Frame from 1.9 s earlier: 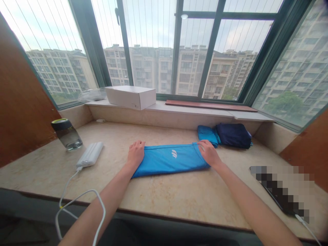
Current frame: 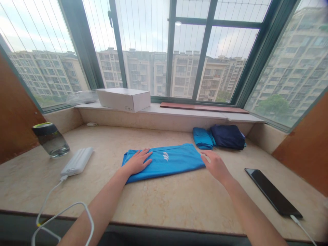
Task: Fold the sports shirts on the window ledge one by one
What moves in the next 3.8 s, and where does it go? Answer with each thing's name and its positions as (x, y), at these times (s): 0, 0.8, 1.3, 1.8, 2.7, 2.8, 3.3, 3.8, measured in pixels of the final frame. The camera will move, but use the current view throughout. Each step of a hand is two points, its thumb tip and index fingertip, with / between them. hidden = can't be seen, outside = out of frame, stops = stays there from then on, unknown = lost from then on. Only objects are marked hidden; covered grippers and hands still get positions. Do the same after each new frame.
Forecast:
bright blue sports shirt: (164, 161) (164, 172) (173, 187) (177, 203) (173, 167) (171, 165) (174, 162) (184, 167)
left hand: (152, 160)/(153, 153) (133, 191)/(140, 187) (144, 237)/(155, 219) unknown
right hand: (202, 157)/(199, 155) (154, 223)/(157, 211) (188, 237)/(173, 234) (215, 227)/(206, 222) (179, 171)/(174, 165) (180, 179)/(174, 169) (185, 173)/(180, 174) (191, 156)/(188, 157)

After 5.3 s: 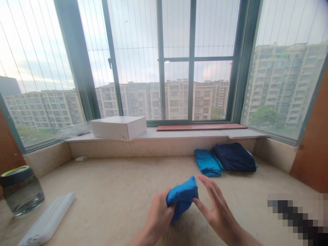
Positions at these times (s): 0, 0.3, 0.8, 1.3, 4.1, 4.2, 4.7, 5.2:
bright blue sports shirt: hidden (180, 196) (190, 210) (183, 211) (208, 158) stops
right hand: (197, 200)/(196, 179) (192, 201)/(189, 183) (196, 197)/(188, 186) (189, 218)/(184, 189) unknown

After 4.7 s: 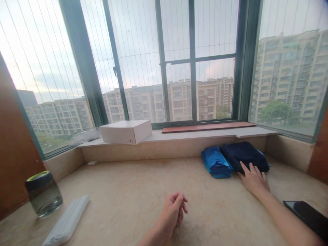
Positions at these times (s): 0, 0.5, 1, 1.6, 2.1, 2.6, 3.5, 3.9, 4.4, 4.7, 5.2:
navy sports shirt: (245, 156) (240, 161) (216, 214) (229, 209) (206, 204) (209, 197) (206, 189) (201, 195) (202, 211) (205, 211) (204, 200)
left hand: (184, 192)/(186, 203) (184, 191)/(185, 191) (189, 195)/(194, 195) (194, 204)/(194, 199) (180, 193)/(191, 193) (168, 179)/(167, 178) (158, 176)/(161, 180) (173, 188)/(175, 180) (178, 206)/(185, 189) (180, 197)/(175, 200) (170, 180)/(170, 191)
right hand: (239, 168)/(238, 162) (222, 170)/(219, 169) (207, 186)/(200, 189) outside/(186, 201) (203, 192)/(199, 196) unknown

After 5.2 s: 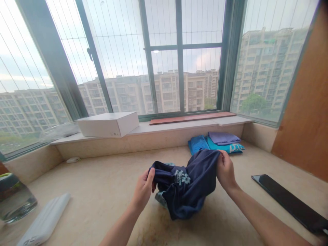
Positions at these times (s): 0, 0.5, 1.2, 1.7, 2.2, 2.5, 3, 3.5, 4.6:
bright blue sports shirt: (198, 143) (198, 143) (198, 143) (198, 143) (200, 154) (183, 194) (184, 201) (178, 180) (181, 189)
navy sports shirt: (184, 184) (179, 191) (165, 176) (101, 174) stops
left hand: (155, 169)/(156, 180) (172, 192)/(165, 174) (154, 175)/(154, 168) (141, 167)/(137, 162) (169, 181)/(166, 171) (177, 194)/(177, 183) (172, 181)/(173, 190) (159, 173)/(162, 174) (158, 174)/(168, 177)
right hand: (219, 153)/(214, 152) (190, 187)/(185, 170) (185, 194)/(173, 194) (204, 161)/(199, 155) (195, 165)/(189, 159) (181, 209)/(169, 193) (187, 183)/(182, 182) (200, 163)/(200, 163) unknown

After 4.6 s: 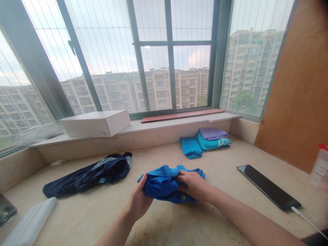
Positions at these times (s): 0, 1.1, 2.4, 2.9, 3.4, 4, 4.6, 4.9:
bright blue sports shirt: (169, 184) (176, 183) (164, 186) (170, 199) (121, 164) (110, 173) stops
teal sports shirt: (191, 147) (191, 147) (191, 147) (191, 147) (191, 147) (189, 150) (165, 182) (165, 182)
left hand: (149, 172)/(159, 173) (157, 175)/(149, 160) (153, 172)/(153, 164) unknown

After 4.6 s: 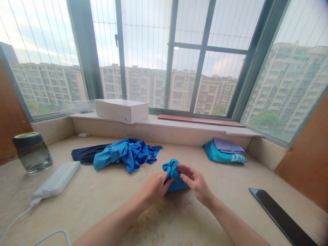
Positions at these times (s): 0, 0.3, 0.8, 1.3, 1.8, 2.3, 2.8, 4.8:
teal sports shirt: (175, 176) (176, 176) (190, 181) (184, 183) (175, 188) (178, 193) (177, 198) (135, 151)
left hand: (174, 179)/(171, 183) (175, 178)/(171, 187) (152, 155)/(153, 166) (176, 206)/(183, 185) (167, 167)/(164, 176) (154, 155)/(153, 154) (176, 195)/(178, 192) (134, 150)/(132, 145)

